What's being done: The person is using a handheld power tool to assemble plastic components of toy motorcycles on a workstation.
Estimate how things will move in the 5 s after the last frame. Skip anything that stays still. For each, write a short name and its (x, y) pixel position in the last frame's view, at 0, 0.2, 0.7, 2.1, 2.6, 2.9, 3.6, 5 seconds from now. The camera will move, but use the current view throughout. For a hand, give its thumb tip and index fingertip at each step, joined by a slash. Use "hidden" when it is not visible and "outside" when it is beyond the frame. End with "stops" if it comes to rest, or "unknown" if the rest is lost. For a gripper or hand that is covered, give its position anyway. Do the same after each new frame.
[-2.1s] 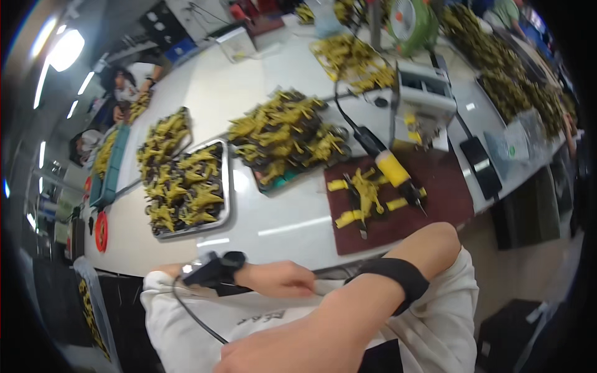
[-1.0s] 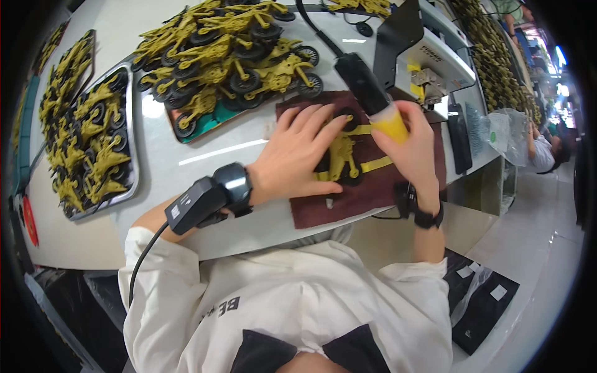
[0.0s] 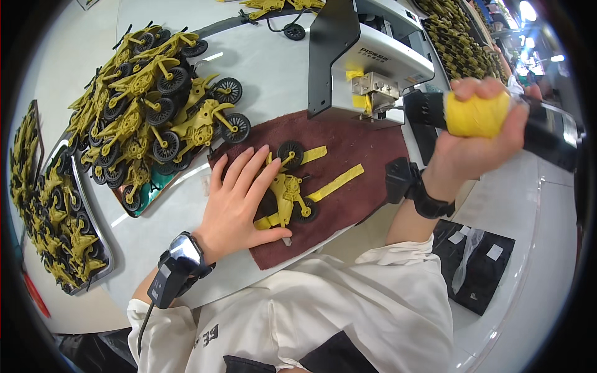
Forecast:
black electric screwdriver with yellow grip: (504, 118) (472, 84) (399, 198) (510, 135) (439, 203) (406, 148) (376, 142) (399, 237)
right hand: (514, 102)/(524, 78) (479, 67)/(474, 44) (382, 230)/(421, 100) (515, 118)/(499, 91) (418, 222)/(461, 118) (365, 139)/(404, 70) (326, 146)/(357, 82) (382, 260)/(427, 176)

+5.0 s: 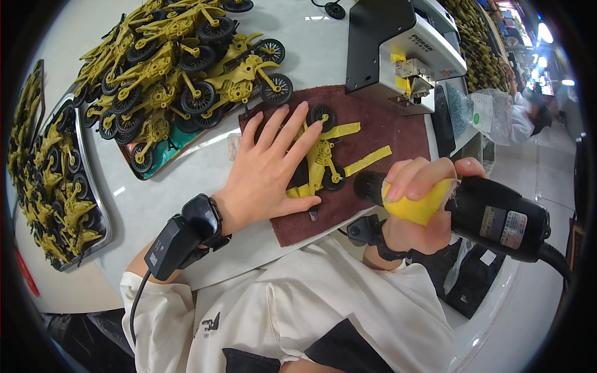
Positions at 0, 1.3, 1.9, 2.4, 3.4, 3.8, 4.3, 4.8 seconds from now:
black electric screwdriver with yellow grip: (455, 204) (445, 205) (520, 135) (455, 255) (490, 190) (469, 192) (468, 194) (507, 179)
yellow toy motorcycle: hidden (320, 153) (319, 152) (320, 154) (306, 191) hidden hidden hidden
yellow toy motorcycle: hidden hidden hidden hidden (131, 82) (131, 82) (152, 68) (340, 163)
right hand: (440, 227)/(474, 153) (426, 240)/(468, 167) (532, 132)/(531, 105) (424, 304)/(484, 221) (502, 195)/(502, 160) (481, 186)/(481, 159) (476, 187)/(476, 159) (514, 173)/(521, 141)

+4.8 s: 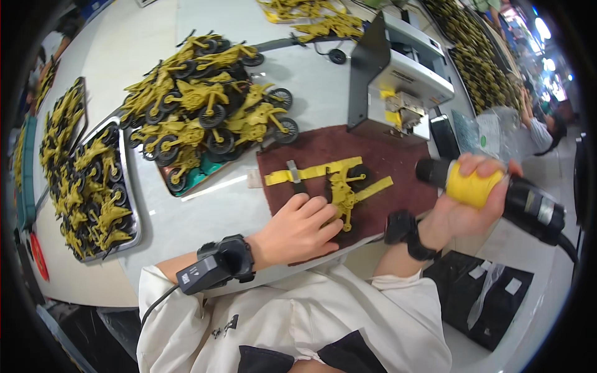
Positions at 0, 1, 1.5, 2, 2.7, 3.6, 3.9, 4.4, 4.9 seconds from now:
black electric screwdriver with yellow grip: (497, 191) (431, 201) (412, 177) (413, 187) (436, 208) (500, 142) (478, 117) (428, 140) (385, 125)
yellow toy motorcycle: (341, 193) (323, 191) stops
left hand: (325, 239)/(345, 217) (327, 226)/(315, 163) (330, 228)/(317, 164) (325, 228)/(324, 164) (324, 228)/(322, 162) stops
right hand: (501, 182)/(510, 149) (416, 213)/(441, 142) (398, 187)/(422, 129) (404, 194)/(429, 141) (427, 229)/(454, 145) (504, 127)/(511, 98) (473, 97)/(484, 79) (408, 130)/(422, 84) (360, 123)/(381, 91)

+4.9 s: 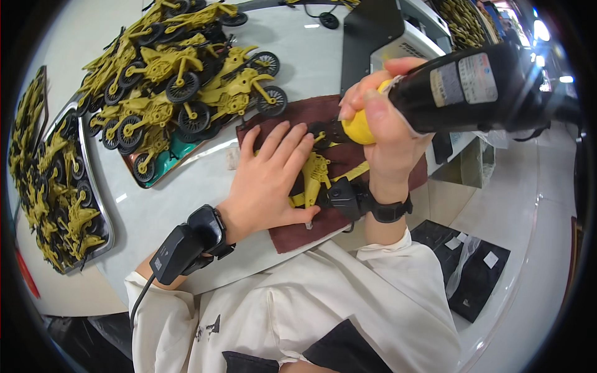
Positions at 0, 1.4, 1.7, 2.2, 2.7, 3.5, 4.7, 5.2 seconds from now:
black electric screwdriver with yellow grip: (406, 104) (417, 226) (459, 199) (486, 159) (405, 227) outside (440, 359) (451, 305)
yellow toy motorcycle: (314, 169) (316, 170) (315, 170) (317, 171) (286, 189) (217, 229) hidden hidden
green tray piled with toy motorcycles: (177, 93) (177, 93) (177, 93) (177, 93) (177, 93) (177, 93) (171, 78) (177, 89)
right hand: (377, 99)/(402, 65) (389, 240)/(424, 179) (441, 207)/(466, 156) (486, 150)/(496, 107) (377, 253)/(406, 182) unknown

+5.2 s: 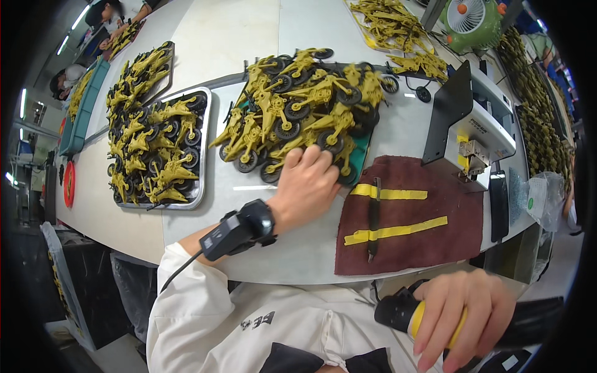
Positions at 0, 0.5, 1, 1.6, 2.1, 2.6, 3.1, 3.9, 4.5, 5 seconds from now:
black electric screwdriver with yellow grip: (466, 322) (489, 268) (519, 249) (531, 175) (500, 240) (480, 218) (454, 206) (474, 225) (522, 233) (493, 239)
yellow toy motorcycle: hidden (242, 131) (191, 117) (382, 216) (389, 221) (388, 216) stops
yellow toy motorcycle: hidden hidden (225, 130) (217, 148) stops
left hand: (337, 186)/(330, 182) (221, 156)/(229, 124) (172, 139)/(170, 116) (378, 252)/(396, 203) (371, 246)/(402, 206) (374, 248)/(396, 189) (376, 246)/(398, 192) (378, 244)/(390, 186) (382, 239)/(394, 186) (379, 244)/(398, 192)
right hand: (470, 360)/(482, 350) (484, 285)/(505, 240) (522, 248)/(536, 215) (528, 154)/(538, 138) (496, 249)/(527, 200) (460, 233)/(492, 183) (435, 211)/(466, 180) (458, 254)/(491, 183) (523, 232)/(532, 206) (469, 248)/(517, 197)

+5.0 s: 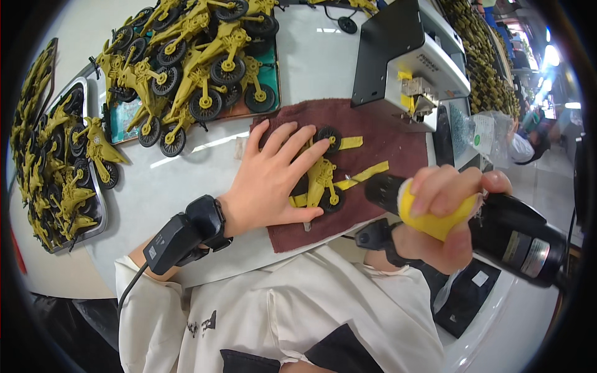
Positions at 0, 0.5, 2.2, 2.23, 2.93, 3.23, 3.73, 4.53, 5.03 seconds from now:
black electric screwdriver with yellow grip: (476, 220) (433, 115) (504, 111) (501, 112) (385, 247) (474, 256) (466, 209) (475, 213) (516, 147)
yellow toy motorcycle: (320, 174) (318, 175) (320, 173) (317, 173) (313, 172) (310, 184) hidden hidden hidden
yellow toy motorcycle: (101, 149) (101, 149) (101, 149) (101, 149) (101, 149) (101, 149) (101, 149) (296, 166) (315, 163)
left hand: (315, 209)/(326, 145) (315, 210)/(325, 144) (314, 213)/(325, 140) (313, 213)/(323, 140) (304, 205)/(321, 135) (298, 211)/(314, 145) (81, 167)/(43, 123) (305, 214)/(301, 131) (302, 200)/(307, 138)
right hand: (445, 230)/(504, 169) (414, 101)/(426, 71) (503, 83)/(508, 79) (501, 98)/(507, 88) (348, 274)/(387, 214) (465, 272)/(495, 224) (469, 211)/(476, 174) (478, 215)/(490, 175) (529, 136)/(532, 115)

